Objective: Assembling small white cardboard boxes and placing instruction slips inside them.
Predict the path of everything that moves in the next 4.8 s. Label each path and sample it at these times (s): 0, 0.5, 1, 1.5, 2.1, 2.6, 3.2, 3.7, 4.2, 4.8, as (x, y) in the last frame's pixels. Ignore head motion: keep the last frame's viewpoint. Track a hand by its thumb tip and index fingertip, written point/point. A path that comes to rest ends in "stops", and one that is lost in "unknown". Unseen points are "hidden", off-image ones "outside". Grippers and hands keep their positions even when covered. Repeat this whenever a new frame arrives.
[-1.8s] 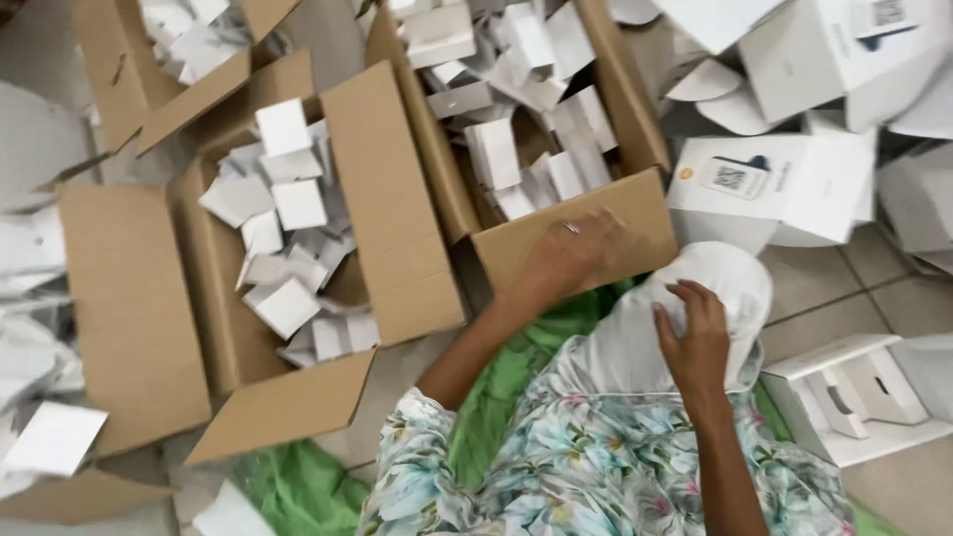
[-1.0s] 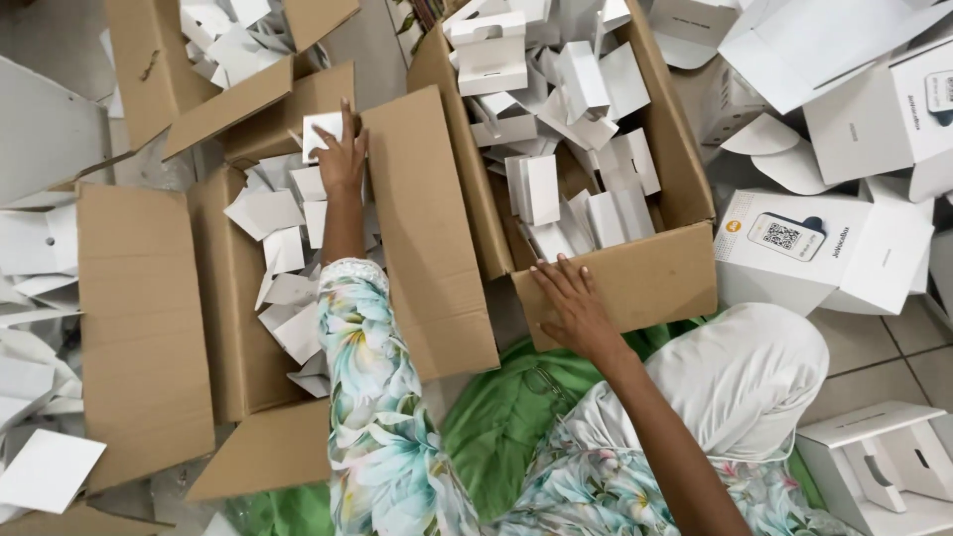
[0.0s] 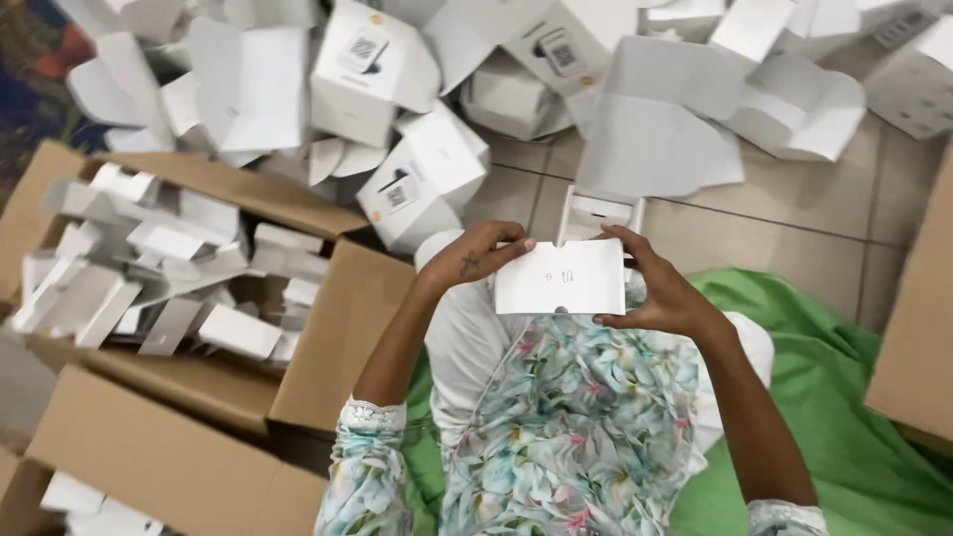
white cardboard product box with QR lid: (602, 217) (602, 217) (602, 217) (609, 239) (607, 240) (611, 236) (619, 226) (608, 247) (604, 243) (610, 267)
white cover insert with round hole: (560, 277) (662, 238) (634, 214) (617, 226) (613, 226) (618, 224) (618, 224) hidden hidden hidden
left hand: (530, 249)/(513, 254) (599, 271)/(618, 193) (576, 240)/(598, 183) (559, 247)/(578, 204) (571, 247)/(574, 214) (586, 251)/(569, 205) (595, 194)/(589, 174) (577, 235)/(574, 237) (574, 229)/(570, 246) (535, 274)/(533, 242)
right hand: (597, 327)/(602, 226) (668, 286)/(687, 224) (642, 255)/(655, 194) (630, 257)/(650, 198) (629, 258)/(656, 205) (640, 239)/(669, 221) (678, 214)/(689, 211) (641, 253)/(641, 247) (629, 257)/(628, 253) (670, 296)/(664, 274)

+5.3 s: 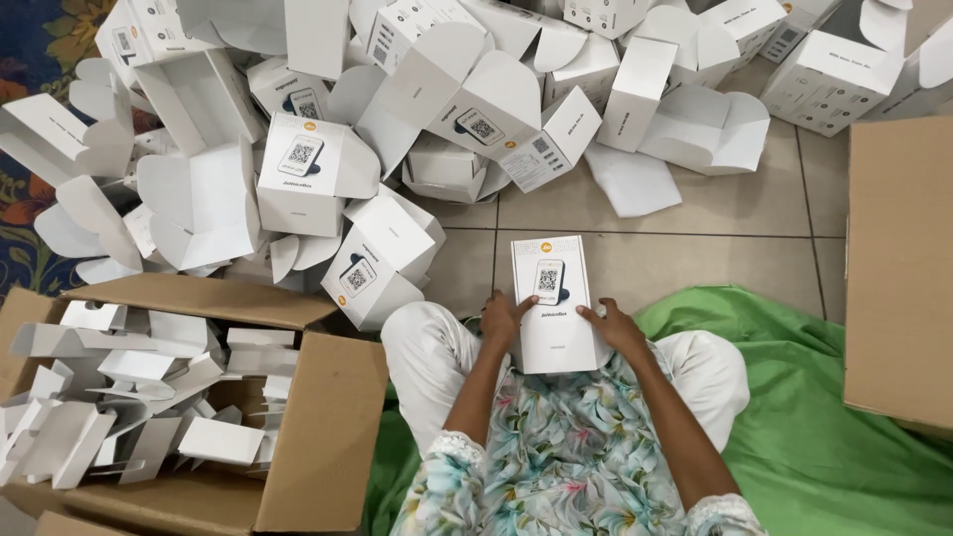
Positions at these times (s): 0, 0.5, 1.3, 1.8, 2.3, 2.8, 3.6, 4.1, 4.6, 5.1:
white cardboard product box with QR lid: (554, 304) (565, 276) (565, 268) (564, 275) (546, 298) (689, 424) hidden hidden hidden hidden
white cardboard product box with QR lid: (521, 137) (521, 137) (521, 137) (521, 137) (521, 137) (521, 137) (521, 137) (539, 185) (570, 299) (565, 264)
left hand: (541, 302)/(500, 293) (514, 249)/(518, 281) (530, 263)/(523, 250) (512, 298)/(531, 263) (518, 289)/(537, 301) (481, 323)/(498, 314) (526, 291)/(528, 273) (526, 284)/(492, 258) (520, 311)/(525, 304) (529, 232)/(515, 230)
right hand: (576, 313)/(604, 300) (626, 259)/(607, 260) (599, 262)/(604, 241) (588, 304)/(582, 271) (603, 323)/(596, 313) (674, 386)/(638, 367) (583, 184)/(591, 155) (516, 233)/(506, 201) (532, 369)/(527, 296) (575, 308)/(586, 283)

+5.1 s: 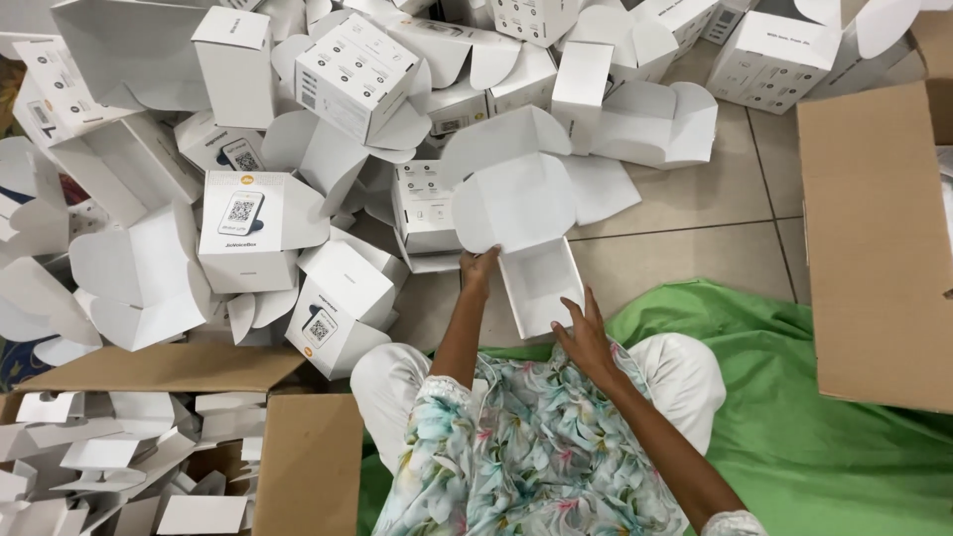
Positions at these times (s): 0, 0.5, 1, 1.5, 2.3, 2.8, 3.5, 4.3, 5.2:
Jio instruction leaflets: hidden hidden hidden hidden outside (861, 236) outside (761, 329) (722, 335)
left hand: (500, 247)/(486, 245) (524, 301)/(514, 281) (653, 380)/(666, 364) (679, 410)/(689, 390) (678, 406)/(688, 389) (674, 400)/(689, 388) (680, 401)/(693, 390) (726, 318)/(729, 327) (705, 324)/(709, 316)
right hand: (555, 324)/(563, 296) (614, 315)/(620, 297) outside (859, 327)/(918, 316) outside (846, 258)/(866, 259) outside (786, 354)/(786, 370) outside

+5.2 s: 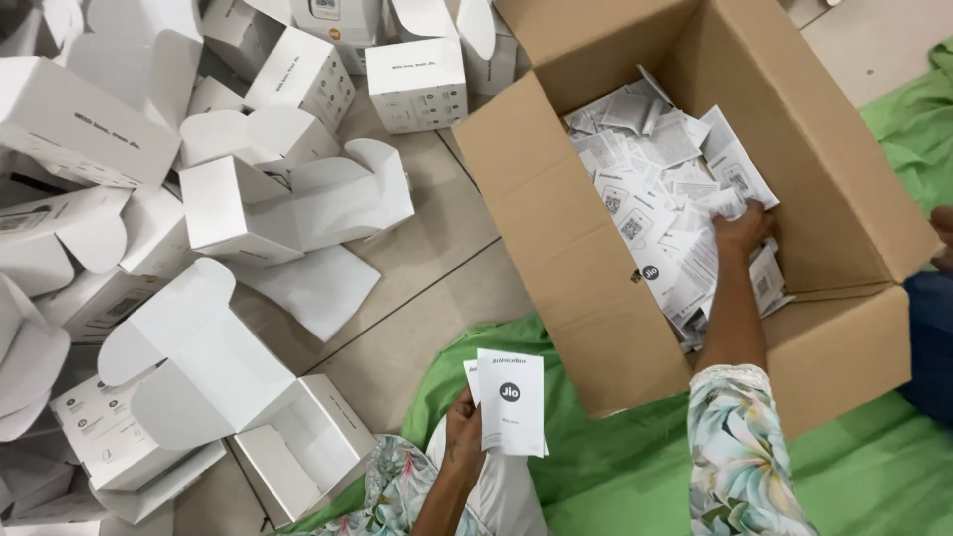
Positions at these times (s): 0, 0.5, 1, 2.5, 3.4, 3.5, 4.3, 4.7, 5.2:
Jio instruction leaflets: (509, 402) (494, 428) (487, 423) (319, 424) stops
small white sachet: hidden hidden (667, 197) (347, 427) (236, 523) outside hidden hidden hidden
folded white insert with slots: hidden hidden hidden outside outside outside outside outside (306, 506)
left hand: (492, 397)/(496, 382) (477, 422)/(482, 406) (475, 420)/(467, 396) (312, 433)/(272, 419) outside outside outside outside outside/(259, 475)
right hand: (716, 214)/(744, 203) (721, 220)/(732, 206) (668, 188)/(675, 183) (352, 436)/(359, 414) (228, 528)/(231, 514) outside outside outside outside

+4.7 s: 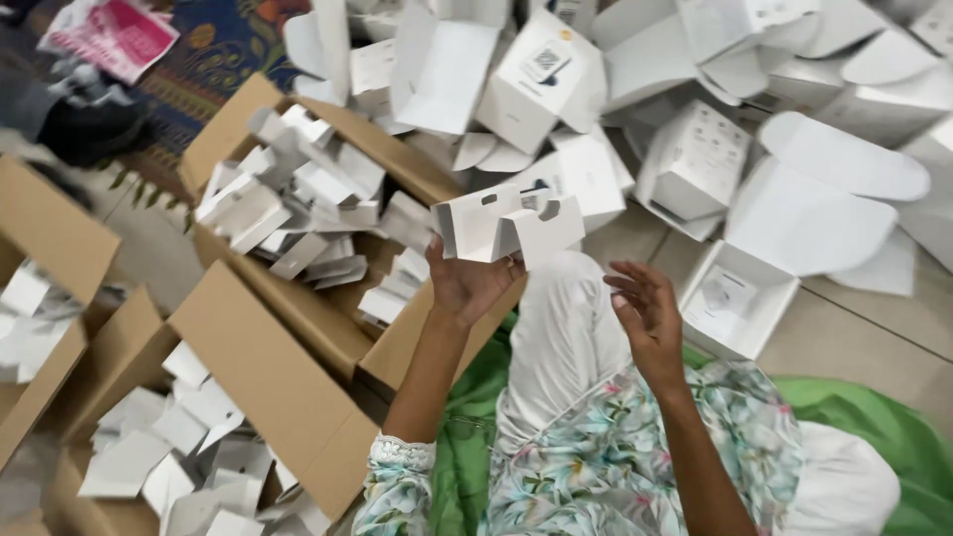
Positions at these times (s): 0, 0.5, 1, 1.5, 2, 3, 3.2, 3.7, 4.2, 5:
white cardboard product box with QR lid: (737, 296) (737, 296) (722, 311) (716, 309) (744, 285) (744, 285) (744, 285) (744, 285) (744, 285) (729, 289)
folded white insert with slots: (509, 226) (701, 332) (708, 313) (704, 309) (751, 282) (751, 282) (751, 282) hidden hidden hidden
white cover insert with round hole: hidden hidden hidden hidden hidden (488, 323) (659, 303) (797, 312) (763, 287) (751, 282)
left hand: (431, 240)/(495, 221) (673, 275)/(713, 284) (672, 308)/(680, 276) (659, 326)/(682, 288) (458, 327)/(450, 285) (434, 314)/(420, 272) (611, 304)/(622, 239) (742, 323)/(774, 257) (707, 298)/(731, 231) (688, 292)/(710, 251)
right hand: (615, 301)/(625, 264) (750, 401)/(753, 374) (745, 333)/(743, 316) (740, 318)/(741, 301) (725, 282)/(727, 284) (542, 364)/(558, 279) (694, 359)/(725, 265) (819, 360)/(849, 293) (800, 315)/(813, 245) (780, 313)/(801, 244)

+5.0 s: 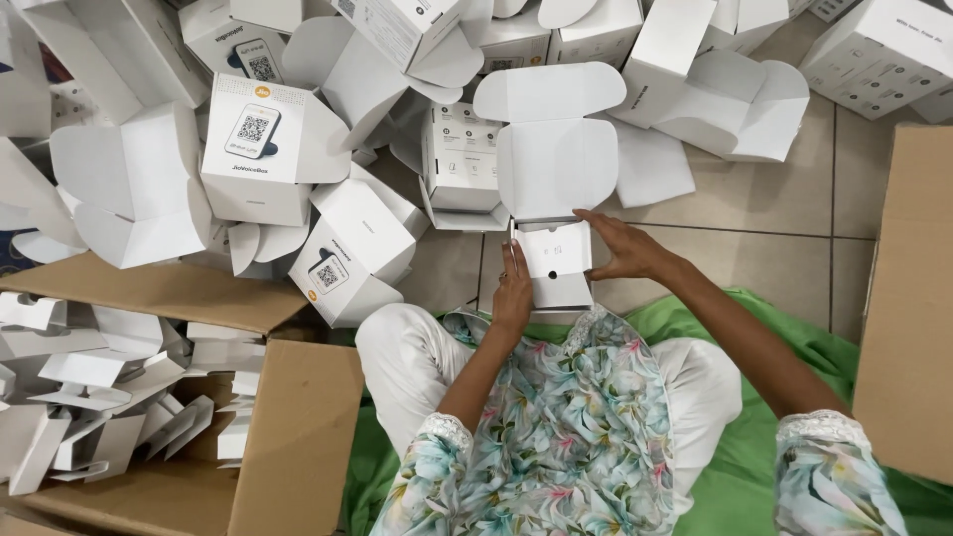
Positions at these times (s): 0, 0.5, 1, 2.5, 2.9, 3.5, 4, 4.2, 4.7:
white cardboard product box with QR lid: (552, 261) (553, 261) (561, 265) (562, 294) (560, 296) (564, 297) (559, 291) stops
white cover insert with round hole: (555, 261) (555, 261) (561, 265) (560, 291) (560, 290) (554, 286) stops
left hand: (514, 288)/(511, 243) (515, 286)/(514, 256) (521, 302)/(520, 258) (523, 333)/(520, 289) (521, 335)/(519, 290) (529, 345)/(521, 292) (532, 325)/(518, 284) (520, 247)/(488, 222) (518, 287)/(510, 281)
right hand: (588, 283)/(575, 210) (588, 285)/(577, 208) (600, 286)/(587, 216) (596, 314)/(592, 253) (608, 295)/(592, 252) (567, 304)/(566, 280) (553, 305)/(569, 289) (596, 220)/(635, 206) (599, 278)/(609, 270)

